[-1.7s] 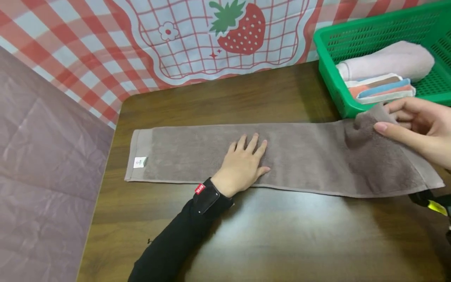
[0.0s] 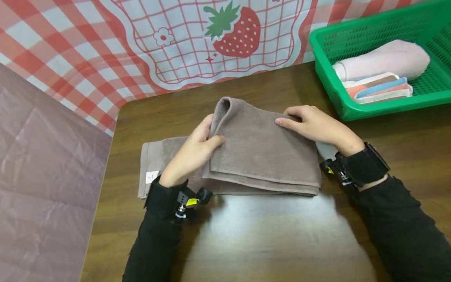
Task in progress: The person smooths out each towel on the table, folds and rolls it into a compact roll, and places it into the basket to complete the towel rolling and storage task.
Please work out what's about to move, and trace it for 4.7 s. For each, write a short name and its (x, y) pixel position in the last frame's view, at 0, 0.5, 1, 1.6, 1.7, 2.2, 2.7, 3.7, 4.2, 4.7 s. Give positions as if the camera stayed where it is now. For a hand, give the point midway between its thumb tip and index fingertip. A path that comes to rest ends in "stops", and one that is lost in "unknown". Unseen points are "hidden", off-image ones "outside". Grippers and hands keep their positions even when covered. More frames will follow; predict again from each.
gray-brown towel: (257, 153) (237, 154) (219, 161) (213, 165) (213, 165) (216, 159) (212, 155) (236, 153) (250, 174) (291, 191)
left hand: (229, 126) (192, 129) (165, 135) (155, 144) (155, 146) (162, 160) (154, 161) (180, 152) (220, 161) (248, 163)
right hand: (286, 124) (286, 130) (275, 137) (278, 141) (279, 150) (277, 151) (270, 138) (297, 133) (292, 120) (276, 112)

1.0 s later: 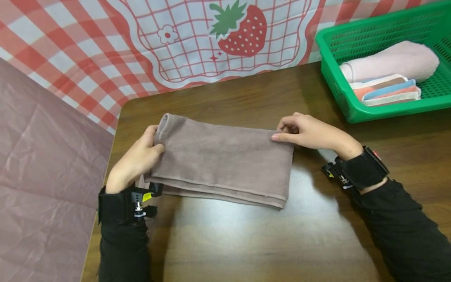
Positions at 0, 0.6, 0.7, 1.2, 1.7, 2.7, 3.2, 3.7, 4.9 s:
gray-brown towel: (222, 161) (216, 165) (215, 165) (219, 159) (215, 155) (238, 153) (253, 174) (294, 192) (294, 200)
left hand: (169, 135) (158, 144) (158, 145) (165, 160) (156, 161) (184, 152) (224, 162) (253, 164) (247, 153)
right hand: (280, 138) (283, 142) (284, 152) (282, 153) (275, 139) (303, 134) (297, 121) (281, 113) (290, 137)

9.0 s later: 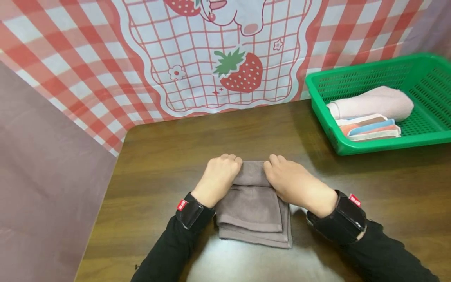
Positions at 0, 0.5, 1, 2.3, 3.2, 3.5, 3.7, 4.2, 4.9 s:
gray-brown towel: (252, 197) (256, 197) (255, 197) (249, 171) (249, 176) (252, 177) (252, 178) (251, 177) (271, 178)
left hand: (237, 167) (239, 180) (237, 176) (237, 171) (243, 172) (252, 176) (253, 180) (250, 178) (269, 176)
right hand: (276, 174) (274, 175) (269, 168) (269, 166) (261, 171) (263, 175) (260, 178) (262, 180) (283, 178)

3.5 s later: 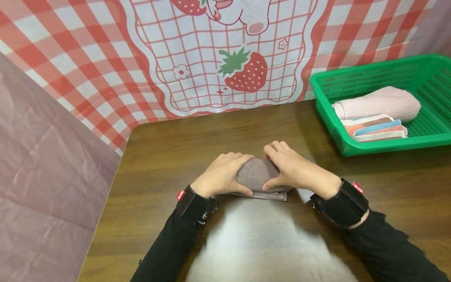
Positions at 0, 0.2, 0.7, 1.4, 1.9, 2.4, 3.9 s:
gray-brown towel: (256, 176) (256, 177) (255, 176) (275, 178) (369, 144) (413, 122) (405, 127)
left hand: (256, 175) (257, 180) (254, 177) (273, 176) (357, 144) (395, 125) (385, 114)
right hand: (267, 175) (264, 177) (266, 179) (287, 178) (382, 149) (416, 128) (426, 104)

